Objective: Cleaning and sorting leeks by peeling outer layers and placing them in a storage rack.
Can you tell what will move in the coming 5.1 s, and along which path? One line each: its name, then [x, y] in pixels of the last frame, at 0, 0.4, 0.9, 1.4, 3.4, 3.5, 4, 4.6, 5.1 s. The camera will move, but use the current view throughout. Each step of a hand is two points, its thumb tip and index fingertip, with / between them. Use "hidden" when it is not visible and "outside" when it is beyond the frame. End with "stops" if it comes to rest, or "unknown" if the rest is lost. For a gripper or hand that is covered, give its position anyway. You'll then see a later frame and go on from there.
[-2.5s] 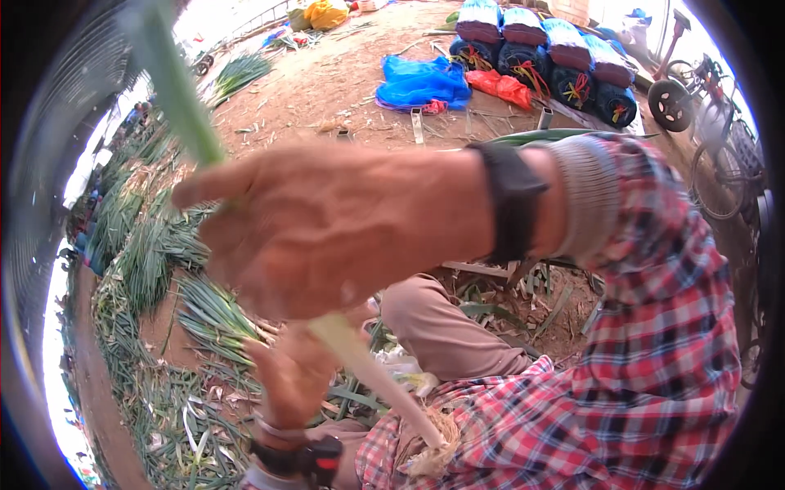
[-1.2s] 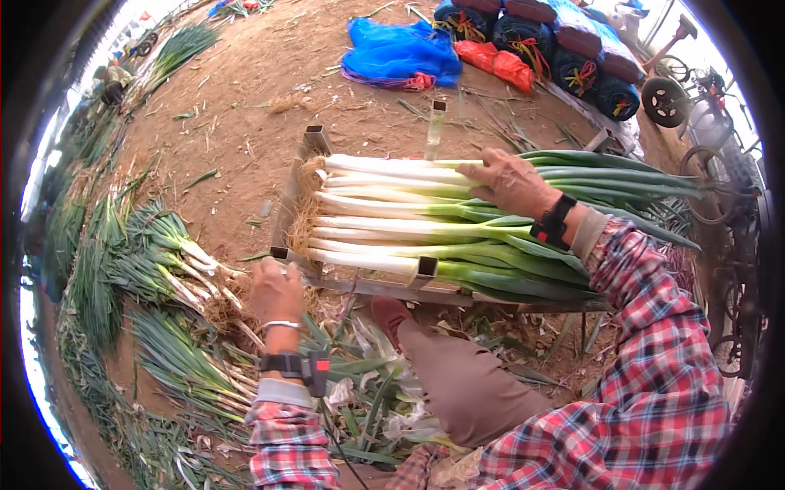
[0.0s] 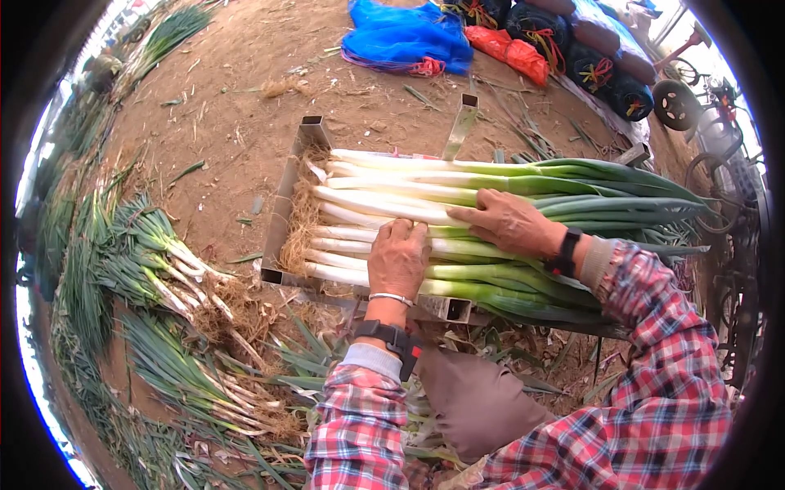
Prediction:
leek with white stalk and green leaves: hidden hidden hidden [223, 425] outside outside hidden outside outside
left hand: [423, 248]/[421, 226] [423, 316]/[419, 295] outside [264, 428]/[256, 426] outside outside unknown
right hand: [474, 232]/[451, 212] [479, 207]/[456, 188] [258, 369]/[260, 348] [245, 397]/[244, 383] outside outside outside outside outside

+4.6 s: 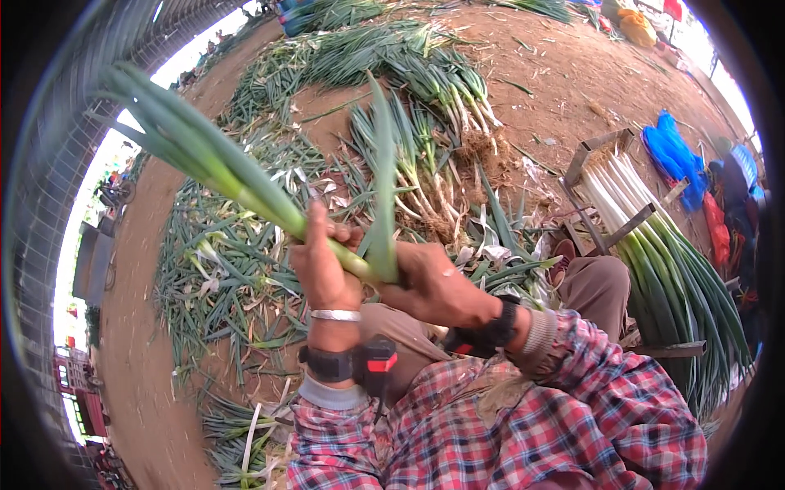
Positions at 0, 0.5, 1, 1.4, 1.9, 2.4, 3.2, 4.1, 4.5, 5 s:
leek with white stalk and green leaves: [313, 236] [277, 271] [321, 262] [310, 268] [337, 258] [346, 251] [294, 217] [316, 229] [358, 223] [317, 230]
left hand: [306, 204]/[317, 212] [242, 237]/[260, 217] [289, 232]/[307, 209] [263, 227]/[282, 212] [272, 225]/[311, 198] [288, 215]/[316, 197] [283, 210]/[263, 186] [311, 205]/[297, 203] [312, 207]/[331, 180] [273, 177]/[269, 169]
right hand: [387, 292]/[381, 273] [427, 294]/[429, 266] [374, 286]/[396, 286] [478, 264]/[475, 273] [401, 321]/[404, 301] [411, 316]/[418, 301] [368, 282]/[365, 258] [473, 222]/[468, 185] [412, 286]/[382, 279] [430, 329]/[420, 296]

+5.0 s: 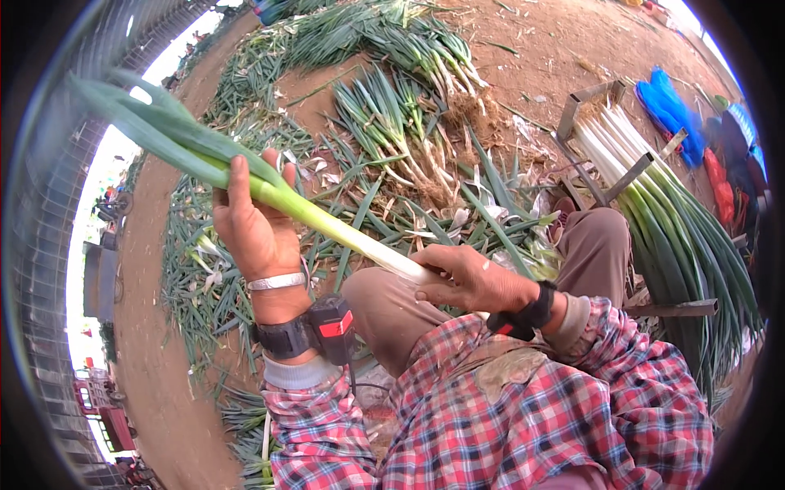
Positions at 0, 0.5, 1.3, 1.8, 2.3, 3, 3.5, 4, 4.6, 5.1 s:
leek with white stalk and green leaves: [288, 202] [297, 229] [279, 258] [267, 299] [281, 286] [281, 277] [272, 311] [273, 292] [285, 278] [287, 285]
left hand: [238, 157]/[238, 151] [239, 189]/[232, 183] [224, 229]/[222, 226] [172, 287]/[187, 266] [179, 279]/[196, 258] [180, 266]/[204, 248] [158, 304]/[183, 274] [158, 330]/[177, 278] [188, 268]/[202, 258] [182, 281]/[195, 272]
right hand: [418, 294]/[405, 260] [390, 268]/[396, 257] [434, 215]/[431, 223] [516, 211]/[519, 200] [402, 289]/[404, 278] [398, 289]/[402, 278] [485, 210]/[486, 218] [397, 290]/[393, 270] [397, 246]/[410, 248] [443, 271]/[442, 261]

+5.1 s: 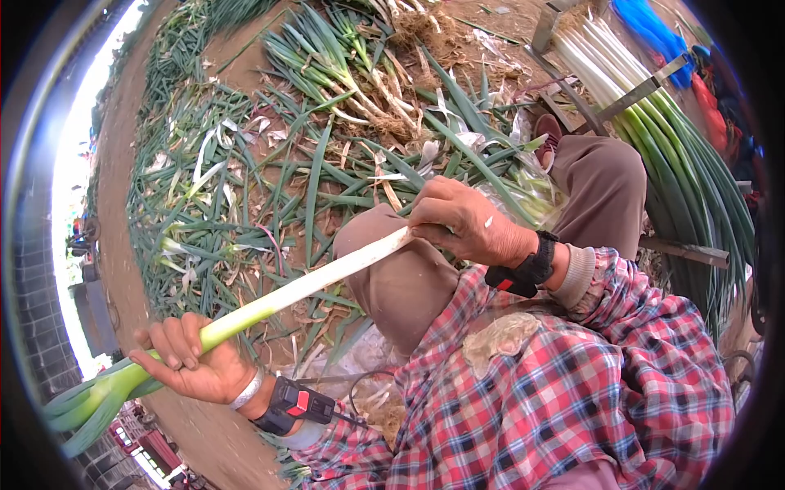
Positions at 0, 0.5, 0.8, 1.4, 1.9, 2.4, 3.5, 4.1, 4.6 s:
leek with white stalk and green leaves: [233, 323] [232, 327] [190, 333] [201, 263] [216, 255] [164, 299] [199, 286] [181, 315] [168, 372]
left hand: [134, 355]/[142, 340] [137, 356]/[145, 343] [137, 373]/[140, 298] [143, 274]/[150, 213] [151, 207]/[157, 195] [79, 312]/[81, 236] [87, 321]/[113, 245] [91, 330]/[112, 312] [88, 413]/[97, 394]
right hand: [418, 239]/[414, 226] [401, 241]/[404, 232] [379, 198]/[372, 182] [278, 292]/[273, 249] [371, 254]/[364, 224] [433, 190]/[427, 163] [301, 247]/[302, 263] [430, 159]/[405, 157] [457, 189]/[452, 171]

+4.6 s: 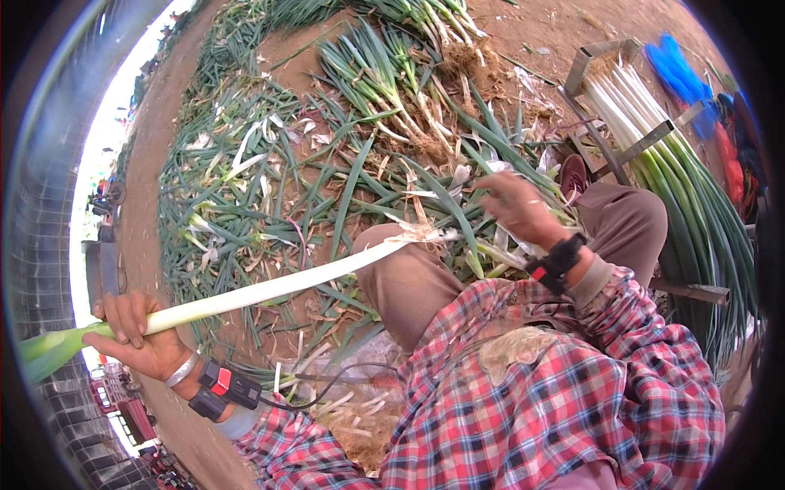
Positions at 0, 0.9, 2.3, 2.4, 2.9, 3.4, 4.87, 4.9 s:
leek with white stalk and green leaves: [184, 314] [189, 306] [211, 313] [214, 318] [213, 320] [226, 317] [228, 337] [232, 332]
left hand: [86, 329]/[104, 312] [91, 316]/[109, 304] [122, 319]/[138, 316] [124, 324]/[140, 321] [112, 335]/[127, 324] [123, 337]/[133, 333] [138, 357]/[153, 361] [143, 351]/[158, 357]
right hand: [487, 205]/[485, 189] [395, 262]/[394, 248] [429, 265]/[431, 255] [468, 230]/[469, 224] [425, 258]/[418, 247] [471, 193]/[477, 190] [465, 198]/[465, 150] [417, 225]/[406, 171]

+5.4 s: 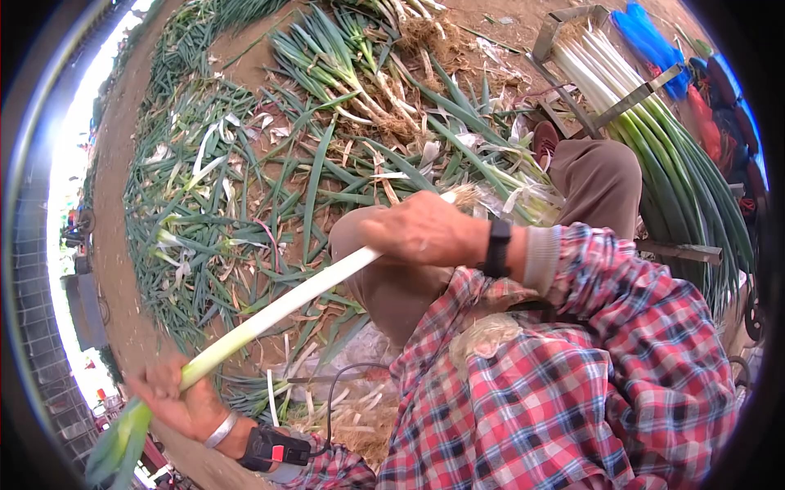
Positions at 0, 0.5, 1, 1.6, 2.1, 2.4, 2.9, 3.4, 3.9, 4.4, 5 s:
leek with white stalk and green leaves: [215, 355] [214, 361] [215, 353] [206, 348] [159, 311] [187, 54] [713, 94] [694, 158] [698, 164] [680, 164] [680, 164]
left hand: [132, 366]/[149, 378] [124, 383]/[111, 356] [129, 378]/[128, 361] [128, 372]/[133, 369] [98, 336]/[98, 316] unknown
right hand: [378, 248]/[382, 235] [451, 250]/[458, 253] [394, 272]/[392, 261] [525, 190]/[517, 179] [491, 191]/[479, 177] unknown

